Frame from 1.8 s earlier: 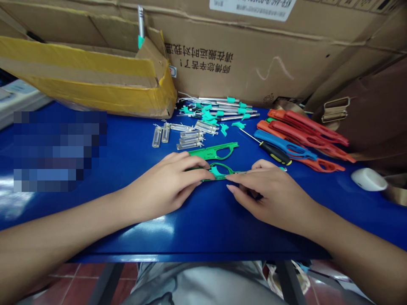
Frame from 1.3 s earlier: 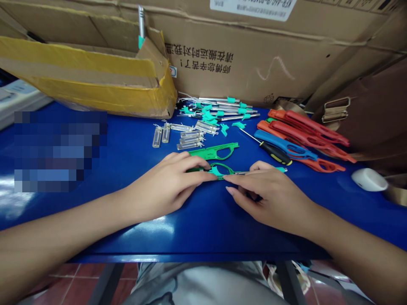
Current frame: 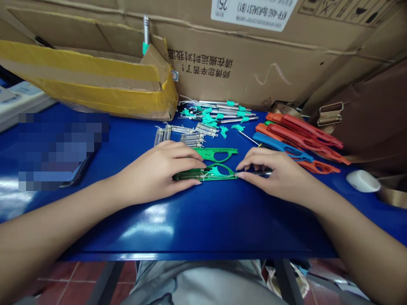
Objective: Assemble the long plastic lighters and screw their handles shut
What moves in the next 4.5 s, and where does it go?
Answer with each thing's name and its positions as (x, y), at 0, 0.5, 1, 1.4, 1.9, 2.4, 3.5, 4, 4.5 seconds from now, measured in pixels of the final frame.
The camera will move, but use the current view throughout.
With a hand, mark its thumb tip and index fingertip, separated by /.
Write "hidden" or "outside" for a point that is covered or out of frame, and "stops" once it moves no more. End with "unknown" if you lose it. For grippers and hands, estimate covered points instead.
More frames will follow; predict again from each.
green lighter body with metal tube: (215, 174) (213, 172) (210, 177) (210, 177) (210, 177) (211, 180) stops
green handle cover half: (211, 155) (206, 155) (207, 155) (211, 152) (213, 160) (205, 173) (205, 177) stops
left hand: (200, 182)/(206, 171) (189, 152)/(192, 150) (175, 161)/(187, 162) (187, 155)/(197, 153) (198, 171)/(210, 151) (192, 182)/(201, 170) (191, 187)/(198, 175) stops
right hand: (241, 173)/(237, 172) (236, 173)/(239, 178) (240, 162)/(229, 162) (240, 157)/(241, 158) (238, 156)/(234, 152) (226, 178)/(222, 162) (234, 183)/(238, 180) stops

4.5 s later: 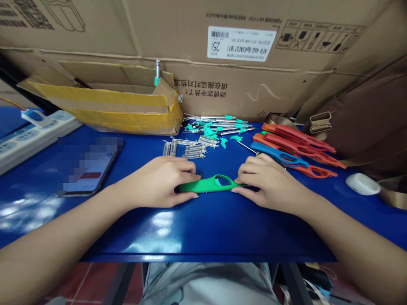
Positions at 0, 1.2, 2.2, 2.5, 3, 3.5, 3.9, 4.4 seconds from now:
green lighter body with metal tube: (213, 187) (224, 179) (221, 171) (215, 178) (210, 170) (194, 150) (188, 149) (211, 168)
green handle cover half: (208, 184) (218, 175) (215, 168) (210, 175) (205, 168) (187, 148) (182, 147) (205, 166)
left hand: (196, 194)/(200, 184) (213, 183)/(207, 182) (215, 181)/(220, 172) (209, 187)/(211, 179) (201, 179)/(199, 173) (180, 156)/(177, 156) (176, 153)/(171, 157) (200, 175)/(193, 177)
right hand: (234, 189)/(239, 188) (236, 178)/(238, 177) (233, 174)/(226, 169) (225, 180)/(219, 180) (231, 174)/(234, 175) (253, 157)/(246, 151) (252, 160)/(258, 164) (233, 175)/(239, 173)

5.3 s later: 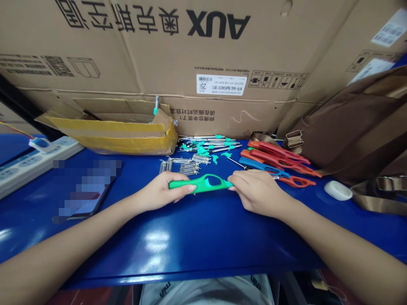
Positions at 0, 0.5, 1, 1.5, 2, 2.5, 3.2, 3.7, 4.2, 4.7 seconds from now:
green lighter body with metal tube: (204, 185) (211, 184) (207, 192) (210, 197) stops
green handle cover half: (199, 184) (207, 183) (201, 190) (204, 196) stops
black and yellow screwdriver: (243, 167) (243, 167) (243, 167) (247, 168) (248, 173) (244, 170) (210, 164) (213, 159) (230, 161) (234, 164)
left hand: (197, 189)/(185, 198) (192, 190)/(199, 184) (191, 199)/(194, 189) (194, 208)/(196, 194) (191, 202)/(194, 192) (196, 195)/(188, 166) (201, 208)/(194, 174) (192, 204)/(194, 189) (208, 190)/(202, 174) (203, 186)/(203, 180)
right hand: (231, 185)/(232, 189) (232, 184)/(234, 184) (233, 181)/(238, 185) (244, 168)/(244, 165) (250, 176)/(247, 173) (244, 172)/(247, 173) (208, 169)/(204, 167) (207, 160)/(205, 154) (233, 167)/(233, 158) (238, 156)/(236, 160)

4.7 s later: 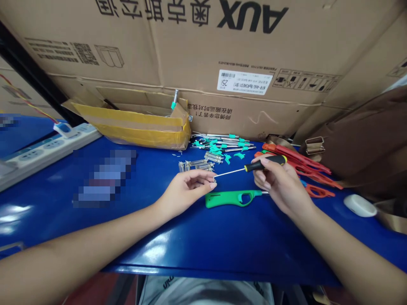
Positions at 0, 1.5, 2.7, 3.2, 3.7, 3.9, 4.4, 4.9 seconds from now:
black and yellow screwdriver: (256, 166) (258, 174) (260, 177) (257, 172) (237, 172) (238, 171) (243, 169) (243, 170)
left hand: (218, 185)/(217, 178) (219, 190)/(219, 190) (218, 192)/(222, 193) (219, 213)/(224, 186) (216, 209)/(221, 195) (218, 211)/(222, 196) (201, 88)/(211, 107) (222, 164)/(228, 155)
right hand: (260, 158)/(255, 161) (257, 168)/(256, 172) (259, 175)/(256, 175) (256, 160)/(256, 163) (230, 159)/(238, 160) (235, 158)/(240, 158) (241, 156)/(245, 156) (241, 156)/(245, 158)

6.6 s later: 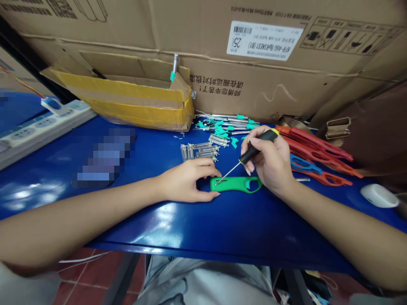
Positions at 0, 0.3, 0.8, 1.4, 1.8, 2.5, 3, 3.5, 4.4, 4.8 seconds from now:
black and yellow screwdriver: (249, 154) (249, 158) (234, 151) (233, 147) (235, 153) (232, 158) (236, 159) (232, 153) (234, 156) (230, 165)
right hand: (249, 139)/(254, 140) (247, 142)/(252, 145) (214, 164)/(220, 155) (212, 162)/(212, 109) (226, 164)/(227, 150) (226, 159)/(217, 145) (232, 160)/(218, 141) (238, 151)/(214, 132) (228, 160)/(215, 146) (227, 157)/(225, 152)

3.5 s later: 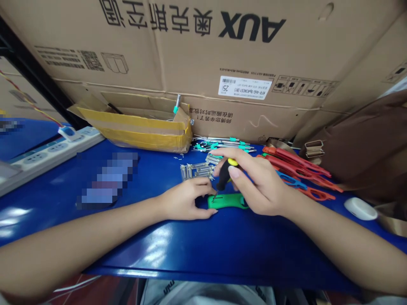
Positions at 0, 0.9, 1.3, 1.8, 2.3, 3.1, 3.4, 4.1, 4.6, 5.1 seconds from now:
black and yellow screwdriver: (225, 175) (227, 176) (224, 184) (227, 178) (226, 180) (225, 184) (224, 175) (227, 176) (226, 180) (225, 183)
right hand: (229, 172)/(210, 158) (222, 180)/(212, 169) (221, 178)/(220, 173) (226, 177)/(217, 165) (228, 185)/(210, 174) (225, 187)/(214, 181) (229, 180)/(208, 161) (234, 174)/(210, 164) (227, 184)/(212, 172) (222, 195)/(211, 178)

